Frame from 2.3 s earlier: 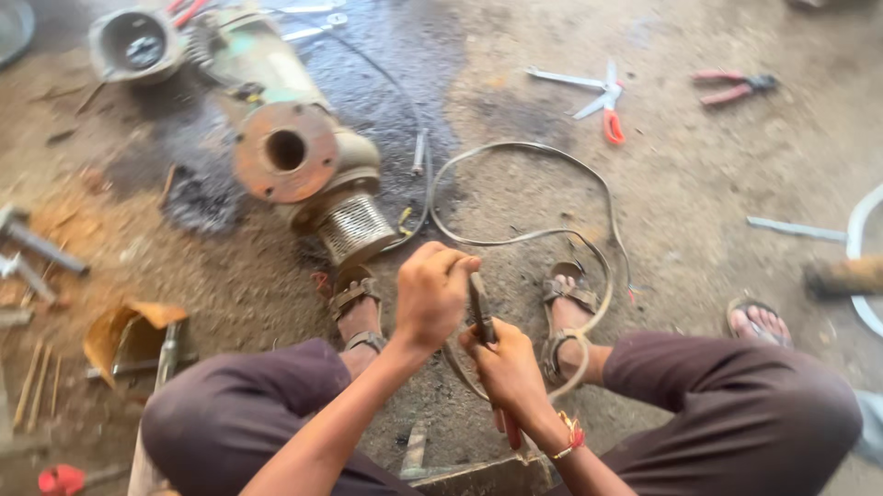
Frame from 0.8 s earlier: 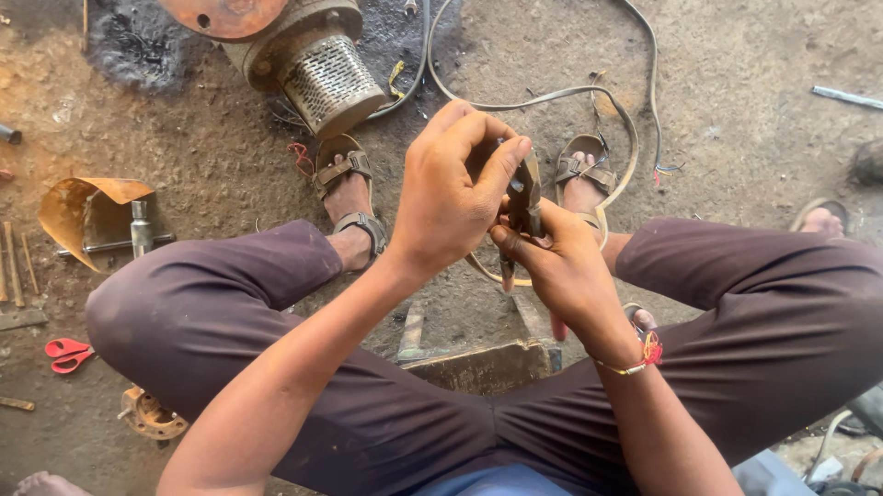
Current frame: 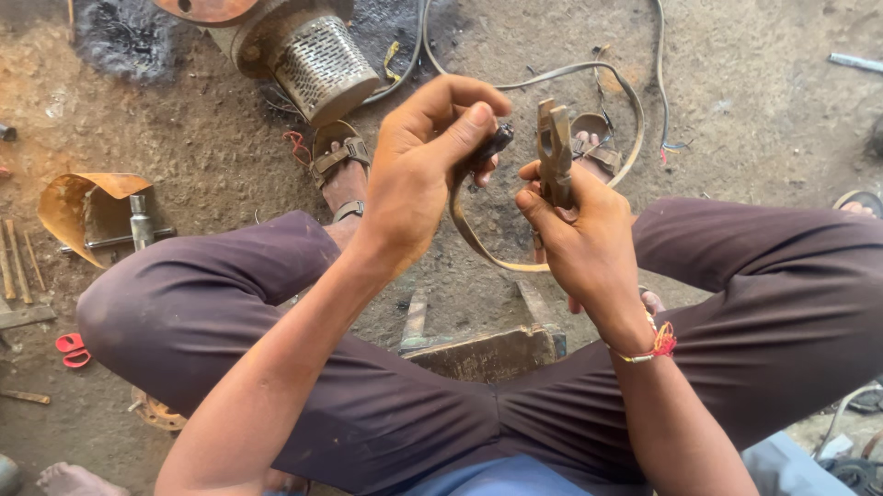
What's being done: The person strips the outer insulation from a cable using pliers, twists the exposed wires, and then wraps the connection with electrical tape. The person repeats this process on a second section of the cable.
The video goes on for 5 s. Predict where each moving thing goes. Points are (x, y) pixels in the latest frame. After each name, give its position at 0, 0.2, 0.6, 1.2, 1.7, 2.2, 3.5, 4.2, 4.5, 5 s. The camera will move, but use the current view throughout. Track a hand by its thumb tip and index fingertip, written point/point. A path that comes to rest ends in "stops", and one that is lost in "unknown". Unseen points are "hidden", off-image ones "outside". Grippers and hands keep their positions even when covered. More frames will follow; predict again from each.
red-handled combination pliers: (555, 163) (550, 164) (525, 178) (519, 177) (519, 177) (510, 202) (486, 215) (510, 186) (492, 168) (482, 168)
long flat grey cable: (636, 149) (639, 148) (645, 150) (650, 149) (650, 148) (650, 154) (671, 141) (711, 174) (698, 172) (666, 168)
left hand: (488, 115)/(504, 111) (469, 104)/(481, 116) (497, 137)/(497, 110) (492, 132)/(490, 108) (497, 140)/(490, 118) (498, 147)/(513, 115) (414, 41)/(433, 36) (508, 151)/(512, 124) (457, 120)/(465, 93) (436, 120)/(427, 113)
right hand: (519, 193)/(527, 175) (517, 200)/(522, 186) (496, 211)/(507, 190) (481, 212)/(499, 200) (487, 186)/(496, 191) (481, 229)/(493, 261) (475, 233)/(467, 225) (493, 231)/(484, 213) (468, 217)/(454, 191) (464, 211)/(462, 184)

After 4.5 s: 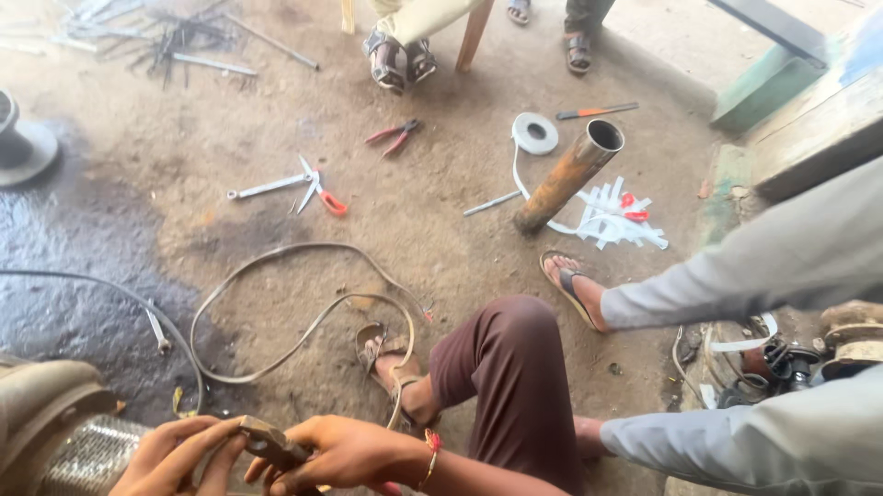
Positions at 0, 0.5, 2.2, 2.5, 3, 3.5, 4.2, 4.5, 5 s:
red-handled combination pliers: (280, 446) (281, 449) (308, 419) (324, 409) (310, 414) (297, 419) (335, 413) (331, 374) (326, 377)
long flat grey cable: (410, 344) (412, 344) (397, 332) (319, 357) (144, 409) (109, 429) (314, 371) (308, 361) (302, 358)
left hand: (238, 435)/(232, 416) (234, 441)/(224, 440) (227, 436)/(245, 428) (301, 376)/(297, 360) (286, 402)/(279, 377) (253, 364)/(240, 342) (271, 391)/(282, 382) (259, 401)/(279, 383) (293, 453)/(315, 446)
right hand: outside/(264, 485) (284, 491)/(275, 472) (292, 458)/(289, 455) (278, 408)/(269, 408) (208, 455)/(203, 453) (249, 442)/(245, 438) (320, 437)/(313, 424) (320, 404)/(316, 398) (329, 419)/(309, 398)

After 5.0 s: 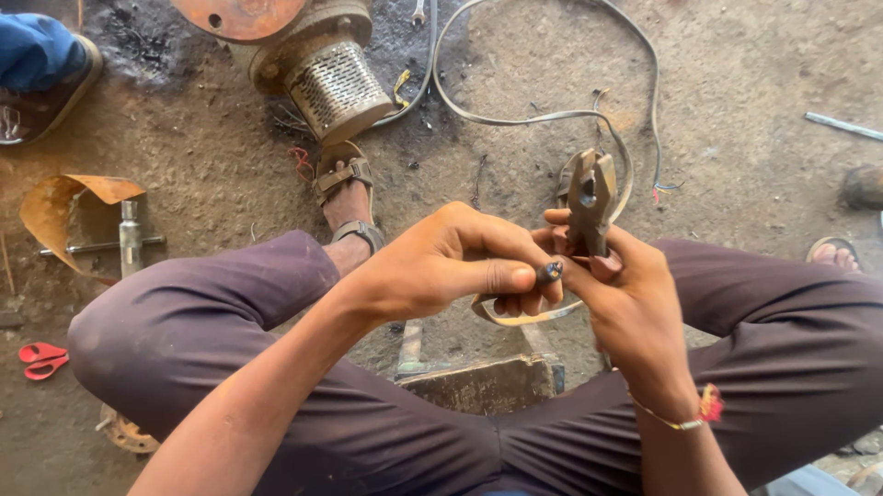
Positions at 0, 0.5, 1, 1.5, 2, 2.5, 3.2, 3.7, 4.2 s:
red-handled combination pliers: (590, 214) (583, 265) (570, 267) (551, 248) (525, 256) (515, 260) (521, 241) stops
left hand: (529, 279)/(550, 289) (512, 274)/(530, 260) (508, 257)/(525, 263) (505, 227)/(501, 209) (495, 219)/(491, 202) (485, 217)/(488, 202) (487, 214)/(489, 197) (489, 209)/(494, 189) (485, 206)/(489, 189)
right hand: (557, 259)/(549, 217) (573, 289)/(572, 239) (558, 288)/(554, 242) (520, 288)/(536, 270) (498, 303)/(497, 294) (506, 311)/(498, 321) (503, 294)/(481, 257) (492, 281)/(492, 249) (485, 288)/(505, 263)

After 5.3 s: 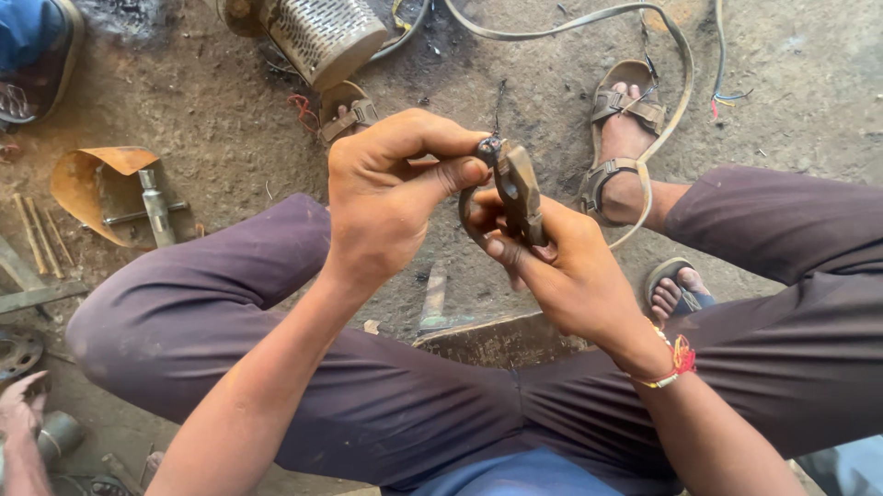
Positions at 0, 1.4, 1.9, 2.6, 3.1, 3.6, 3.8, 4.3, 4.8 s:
red-handled combination pliers: (520, 197) (512, 219) (539, 203) (719, 72) (504, 159) (492, 169) (492, 167) (485, 171) (481, 166)
long flat grey cable: (677, 116) (669, 106) (696, 94) (619, 276) (698, 107) (707, 110) (709, 107) (706, 114) (711, 121)
left hand: (477, 168)/(478, 147) (487, 178)/(487, 165) (493, 164)/(486, 208) (472, 180)/(470, 247) (444, 155)/(437, 124) (466, 169)/(466, 139) (473, 175)/(475, 148) (463, 186)/(466, 163) (461, 186)/(464, 165)
right hand: (488, 245)/(478, 210) (482, 256)/(487, 269) (508, 235)/(516, 239) (668, 62)/(665, 72) (471, 197)/(468, 164) (477, 187)/(480, 156) (494, 183)/(494, 130) (489, 187)/(505, 124) (496, 200)/(503, 130)

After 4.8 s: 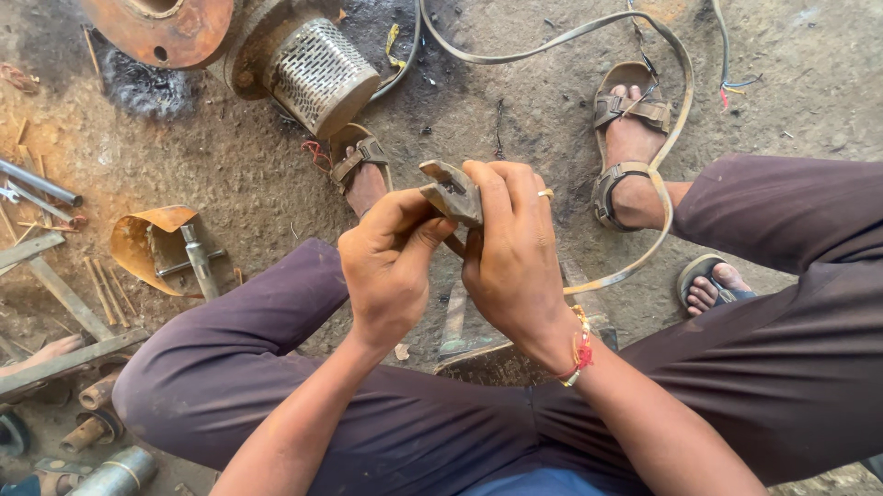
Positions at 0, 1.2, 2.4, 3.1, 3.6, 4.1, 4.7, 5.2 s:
red-handled combination pliers: (458, 197) (482, 229) (485, 194) (484, 198) (526, 151) (492, 177) (483, 201) (482, 202)
long flat grey cable: (679, 127) (628, 140) (625, 142) (600, 152) (583, 160) (617, 136) (604, 139) (595, 144)
left hand: (444, 217)/(444, 197) (460, 204)/(461, 191) (450, 209)/(449, 197) (444, 216)/(441, 210) (451, 233)/(450, 219) (446, 219)/(454, 202) (445, 212)/(450, 196) (445, 216)/(442, 217)
right hand: (480, 226)/(472, 162) (465, 273)/(462, 249) (451, 261)/(458, 239) (459, 263)/(464, 239) (520, 174)/(524, 181) (470, 237)/(469, 194) (461, 246)/(464, 235) (462, 260)/(459, 228)

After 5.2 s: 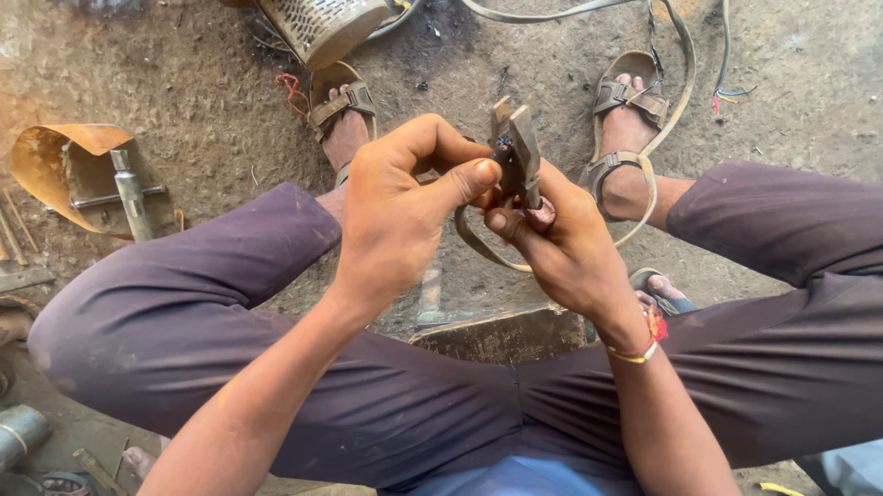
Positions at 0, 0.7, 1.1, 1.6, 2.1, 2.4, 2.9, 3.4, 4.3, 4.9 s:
red-handled combination pliers: (520, 160) (532, 170) (538, 171) (539, 178) (547, 187) (540, 181) (562, 149) (650, 91) (564, 204) (560, 209)
long flat grey cable: (680, 107) (673, 107) (669, 103) (674, 91) (669, 89) (674, 86) (696, 96) (718, 75) (714, 85) (690, 95)
left hand: (490, 166)/(485, 167) (504, 179)/(498, 172) (507, 185)/(499, 173) (512, 198)/(494, 192) (525, 216)/(504, 192) (517, 199)/(513, 167) (527, 224)/(531, 200) (476, 198)/(502, 208) (522, 200)/(528, 182) (544, 193)/(542, 172)
right hand: (488, 220)/(488, 186) (484, 214)/(493, 183) (487, 209)/(491, 188) (484, 212)/(490, 179) (485, 214)/(489, 193) (486, 209)/(489, 200) (603, 118)/(605, 109) (607, 155)/(602, 131) (534, 257)/(511, 224) (531, 257)/(522, 232)

